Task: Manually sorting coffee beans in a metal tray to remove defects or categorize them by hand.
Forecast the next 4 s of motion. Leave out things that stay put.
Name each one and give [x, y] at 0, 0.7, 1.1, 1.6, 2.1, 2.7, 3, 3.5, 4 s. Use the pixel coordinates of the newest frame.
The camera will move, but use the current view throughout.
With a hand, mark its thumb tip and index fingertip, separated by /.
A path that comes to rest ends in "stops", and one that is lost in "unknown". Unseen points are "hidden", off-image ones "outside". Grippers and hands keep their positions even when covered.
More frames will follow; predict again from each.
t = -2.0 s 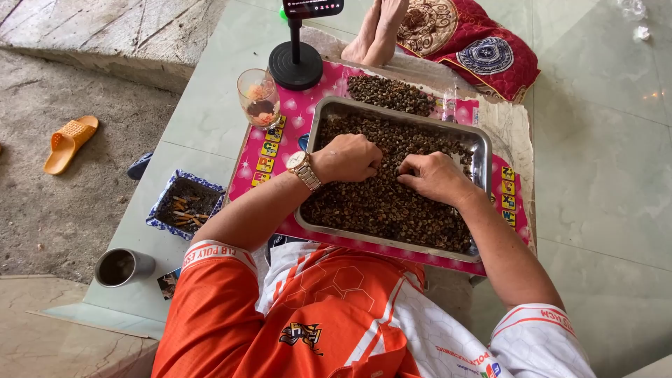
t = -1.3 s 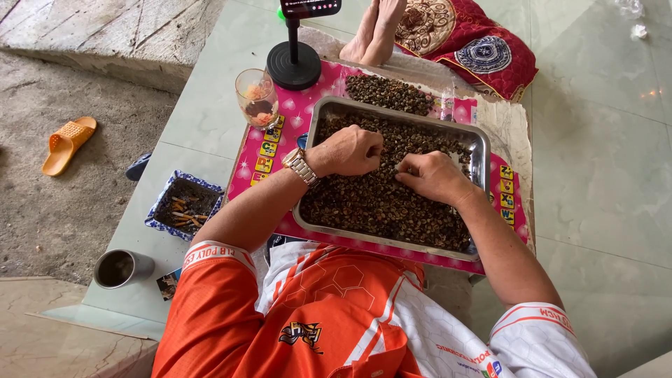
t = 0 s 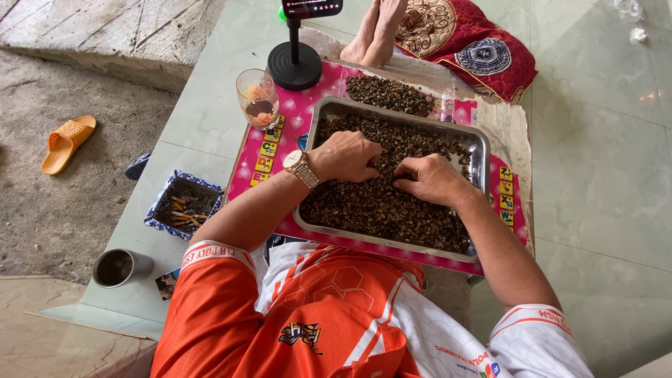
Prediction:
right hand: [399, 184]/[400, 178] [393, 196]/[395, 179] [396, 190]/[398, 183] [396, 191]/[397, 181] [392, 196]/[397, 181] [393, 196]/[398, 181] [392, 197]/[399, 182] [389, 200]/[396, 181] [390, 206]/[393, 188]

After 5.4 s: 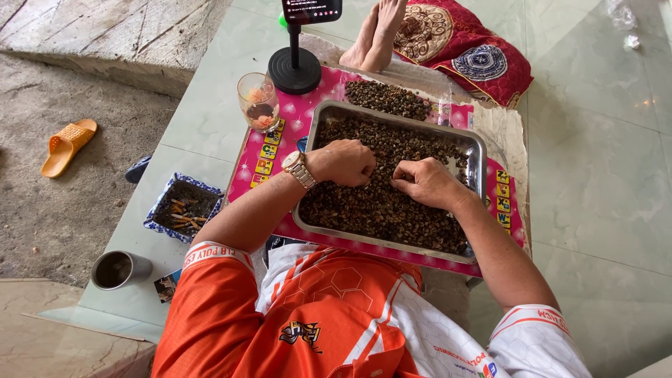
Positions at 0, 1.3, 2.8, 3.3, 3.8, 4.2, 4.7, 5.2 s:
left hand: [368, 179]/[352, 177] [369, 185]/[356, 180] [366, 191]/[355, 185] [374, 175]/[383, 175] [387, 173]/[384, 176] [382, 162]/[376, 168] [373, 180]/[368, 183] [382, 160]/[378, 166]
right hand: [394, 184]/[399, 183] [394, 184]/[400, 183] [396, 175]/[399, 176] [390, 182]/[393, 175] [396, 179]/[397, 184] [407, 160]/[407, 167] [385, 193]/[386, 189] [398, 173]/[397, 170]

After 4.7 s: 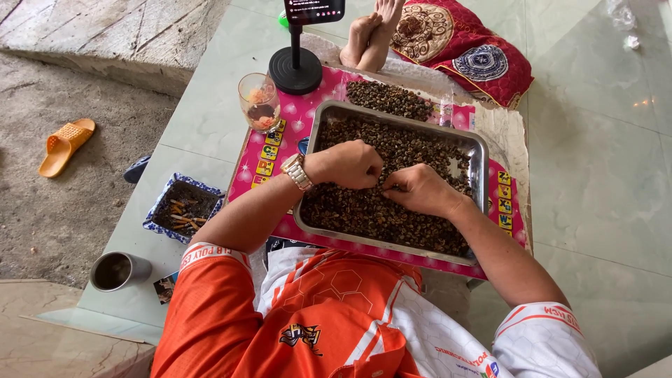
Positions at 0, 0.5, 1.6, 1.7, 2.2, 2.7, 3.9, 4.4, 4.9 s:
left hand: [374, 179]/[368, 182] [382, 160]/[379, 166] [381, 180]/[379, 170] [375, 183]/[377, 175] [385, 173]/[371, 174] [377, 183]/[374, 177] [379, 151]/[380, 144] [351, 224]/[359, 189] [393, 167]/[386, 171]
right hand: [385, 193]/[387, 189] [399, 173]/[397, 169] [419, 155]/[411, 166] [399, 168]/[399, 173] [390, 186]/[393, 183] [405, 156]/[405, 171] [404, 150]/[413, 139] [401, 230]/[411, 195] [403, 172]/[400, 175]

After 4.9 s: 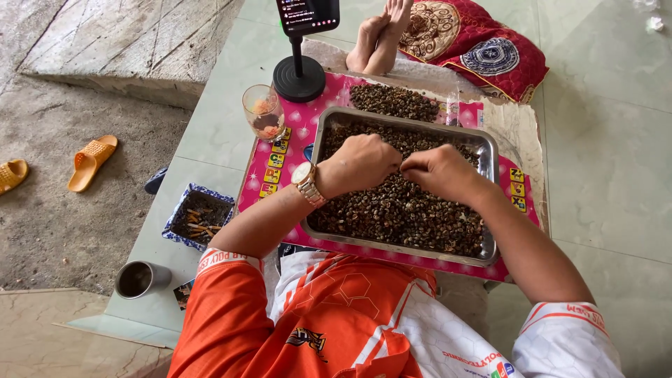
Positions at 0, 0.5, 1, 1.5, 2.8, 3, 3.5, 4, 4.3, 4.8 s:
left hand: [395, 165]/[389, 169] [374, 143]/[388, 145] [378, 178]/[376, 172] [381, 136]/[379, 140] [375, 175]/[375, 170] [375, 166]/[366, 169] [389, 148]/[391, 151] [384, 173]/[371, 175] [382, 151]/[387, 161] [382, 180]/[376, 181]
right hand: [405, 170]/[402, 173] [416, 148]/[413, 154] [394, 187]/[398, 181] [416, 146]/[417, 153] [389, 181]/[398, 171] [395, 182]/[399, 178] [395, 184]/[396, 179] [413, 170]/[414, 171] [424, 163]/[417, 167] [396, 189]/[397, 183]

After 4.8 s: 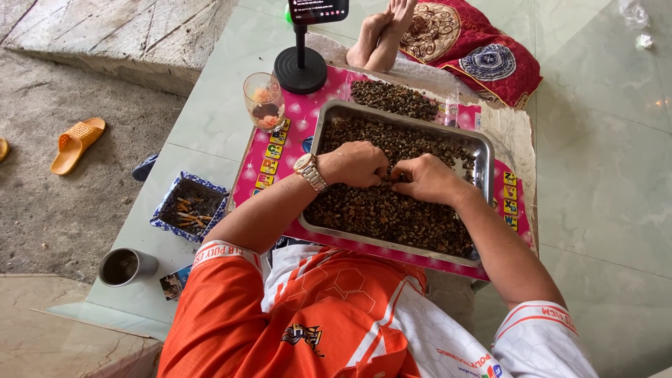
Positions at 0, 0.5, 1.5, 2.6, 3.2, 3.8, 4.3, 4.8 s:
left hand: [380, 179]/[374, 179] [387, 157]/[387, 168] [391, 162]/[379, 170] [380, 147]/[387, 152] [376, 169]/[368, 171] [392, 163]/[377, 171] [382, 187]/[382, 174] [383, 194]/[375, 182]
right hand: [393, 189]/[395, 183] [408, 172]/[406, 175] [392, 178]/[401, 179] [419, 160]/[410, 154] [391, 184]/[394, 177] [408, 167]/[412, 174] [395, 157]/[410, 179] [390, 187]/[392, 181]

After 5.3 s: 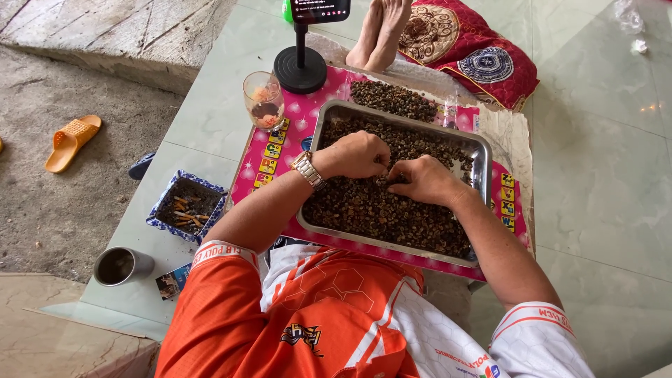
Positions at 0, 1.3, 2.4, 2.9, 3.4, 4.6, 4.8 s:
left hand: [386, 168]/[383, 167] [384, 148]/[384, 157] [392, 149]/[388, 158] [374, 198]/[373, 191] [386, 142]/[380, 151] [375, 144]/[375, 137] [359, 217]/[369, 196]
right hand: [394, 192]/[395, 181] [393, 184]/[393, 181] [391, 184]/[392, 182] [399, 155]/[411, 176] [397, 164]/[398, 157] [413, 157]/[421, 147] [392, 227]/[397, 197]

